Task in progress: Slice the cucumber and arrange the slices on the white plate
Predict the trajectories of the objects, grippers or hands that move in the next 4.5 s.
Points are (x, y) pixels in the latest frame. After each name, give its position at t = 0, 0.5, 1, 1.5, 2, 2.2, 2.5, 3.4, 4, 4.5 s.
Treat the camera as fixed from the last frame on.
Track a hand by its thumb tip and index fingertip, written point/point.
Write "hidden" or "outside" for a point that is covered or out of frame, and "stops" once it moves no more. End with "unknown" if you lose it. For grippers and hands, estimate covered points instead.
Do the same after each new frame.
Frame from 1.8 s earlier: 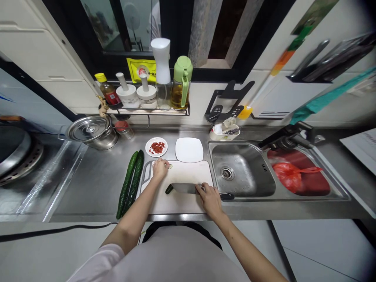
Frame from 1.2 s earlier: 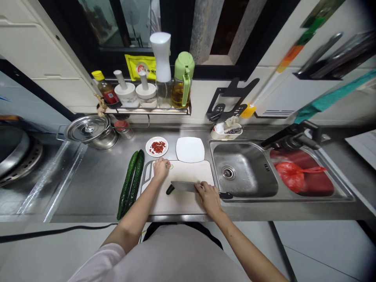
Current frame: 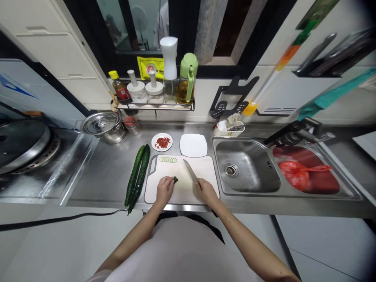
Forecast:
kitchen knife with black handle: (193, 175) (184, 182) (183, 183) (183, 184) (183, 183) (182, 183) (182, 184) (180, 182) (184, 177) (194, 179)
left hand: (172, 181)/(175, 178) (173, 182)/(176, 177) (173, 182)/(176, 177) (173, 182)/(176, 177) (173, 182)/(176, 177) (173, 181)/(176, 177) (173, 181)/(176, 177) (173, 181)/(176, 177) (167, 177)/(168, 172) (181, 176)/(182, 171)
right hand: (197, 182)/(195, 183) (190, 188)/(189, 188) (189, 190)/(187, 188) (190, 191)/(188, 190) (189, 191)/(186, 189) (189, 191)/(186, 189) (189, 191)/(187, 189) (186, 188)/(184, 188) (193, 182)/(188, 179) (201, 181)/(193, 173)

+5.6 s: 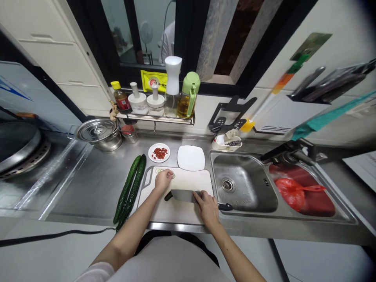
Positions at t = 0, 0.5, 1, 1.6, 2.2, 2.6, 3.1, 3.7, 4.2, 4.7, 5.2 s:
kitchen knife with black handle: (190, 197) (193, 196) (193, 196) (192, 197) (191, 197) (191, 197) (192, 197) (198, 191) (198, 190) (197, 190) (192, 192)
short cucumber end piece: (168, 196) (168, 196) (168, 196) (168, 196) (168, 195) (150, 180) (147, 177) stops
thin cucumber slice: (173, 175) (173, 173) (174, 173) (173, 174) (173, 174) (173, 174) (173, 174) (173, 173) (174, 172) (172, 175) (167, 191)
left hand: (173, 175)/(173, 174) (173, 171)/(174, 172) (173, 171)/(173, 172) (164, 183)/(166, 182) (168, 196)/(172, 190) (151, 181)/(151, 175) (148, 177)/(147, 171) (172, 174)/(174, 169) (173, 173)/(175, 173) (172, 176)/(172, 175) (166, 190)/(167, 189)
right hand: (200, 200)/(193, 191) (202, 200)/(195, 191) (200, 199)/(195, 192) (199, 200)/(194, 193) (200, 202)/(195, 194) (199, 202)/(194, 195) (199, 202)/(195, 195) (201, 199)/(199, 200) (202, 198)/(200, 200) (200, 197)/(199, 195) (196, 199)/(196, 196)

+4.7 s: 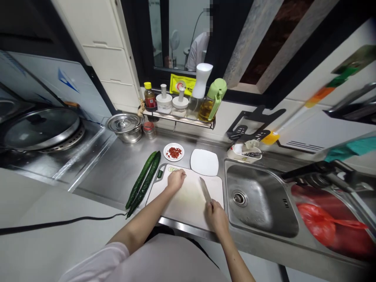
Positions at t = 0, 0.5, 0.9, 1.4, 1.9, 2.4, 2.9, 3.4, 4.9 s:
kitchen knife with black handle: (207, 194) (201, 196) (190, 201) (188, 202) (187, 202) (186, 201) (186, 201) (186, 201) (200, 204)
thin cucumber slice: (184, 175) (177, 190) stops
left hand: (184, 176)/(184, 175) (176, 189)/(177, 188) (174, 187)/(174, 184) (173, 187)/(174, 184) (173, 188)/(174, 185) (174, 187)/(174, 185) (173, 187)/(174, 185) (173, 187)/(174, 185) (176, 189)/(177, 188)
right hand: (210, 203)/(209, 200) (206, 204)/(205, 200) (197, 210)/(196, 208) (194, 210)/(193, 208) (196, 212)/(193, 208) (196, 210)/(192, 208) (195, 210)/(191, 207) (195, 211)/(191, 207) (204, 214)/(204, 211)

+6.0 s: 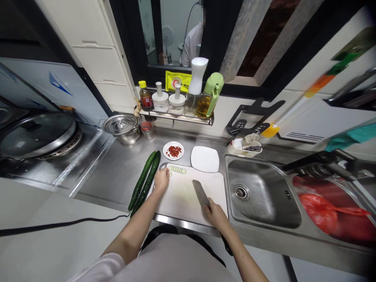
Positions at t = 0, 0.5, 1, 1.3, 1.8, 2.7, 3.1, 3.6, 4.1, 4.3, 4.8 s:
kitchen knife with black handle: (202, 196) (202, 196) (205, 198) (205, 197) (205, 198) (193, 198) (193, 197) stops
thin cucumber slice: (184, 171) (184, 171) (184, 171) (185, 171) (187, 175) (183, 186) stops
left hand: (167, 173)/(168, 172) (167, 173)/(169, 174) (182, 170)/(183, 167) (184, 171)/(186, 170) (185, 176)/(185, 175) (179, 185)/(180, 183) stops
right hand: (206, 206)/(204, 202) (206, 206)/(205, 202) (210, 208)/(209, 205) (211, 209)/(209, 206) (211, 208)/(209, 203) (201, 209)/(198, 205) (202, 210)/(198, 204) (204, 209)/(197, 203) stops

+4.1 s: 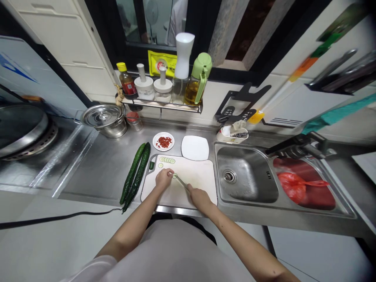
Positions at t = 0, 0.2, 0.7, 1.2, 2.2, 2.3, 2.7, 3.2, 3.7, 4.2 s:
kitchen knife with black handle: (184, 184) (183, 184) (183, 184) (185, 186) (184, 186) (186, 187) (198, 186) (196, 183) stops
thin cucumber slice: (175, 175) (175, 175) (175, 175) (175, 176) (175, 176) (175, 176) (176, 176) (165, 171) (161, 167) (161, 167)
left hand: (171, 175)/(173, 173) (171, 175)/(173, 173) (171, 175)/(173, 173) (171, 175)/(173, 173) (171, 175)/(173, 173) (173, 175)/(174, 173) (173, 176)/(174, 175) (163, 171)/(163, 170) (157, 168)/(159, 166) (157, 168)/(159, 166)
right hand: (194, 193)/(189, 188) (193, 193)/(188, 188) (193, 192)/(188, 188) (195, 194)/(190, 190) (195, 196)/(189, 190) (197, 199)/(191, 192) (204, 195)/(202, 190) (202, 192)/(200, 188) stops

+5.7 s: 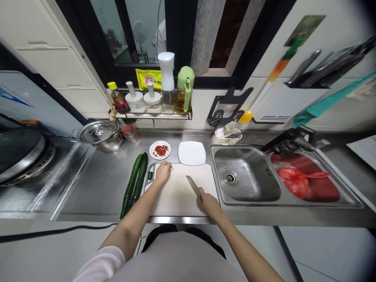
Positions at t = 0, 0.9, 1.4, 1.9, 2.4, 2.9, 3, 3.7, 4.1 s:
kitchen knife with black handle: (195, 188) (194, 189) (185, 194) (185, 195) (185, 194) (184, 193) stops
thin cucumber slice: (171, 168) (174, 185) stops
left hand: (169, 169)/(171, 168) (169, 184)/(171, 182) stops
right hand: (200, 198)/(199, 192) (202, 199)/(198, 194) (194, 205)/(192, 201) (194, 205)/(191, 200) (195, 206)/(190, 200) (195, 205)/(189, 199) (195, 204)/(190, 199) (193, 202)/(188, 197) (193, 201)/(187, 197)

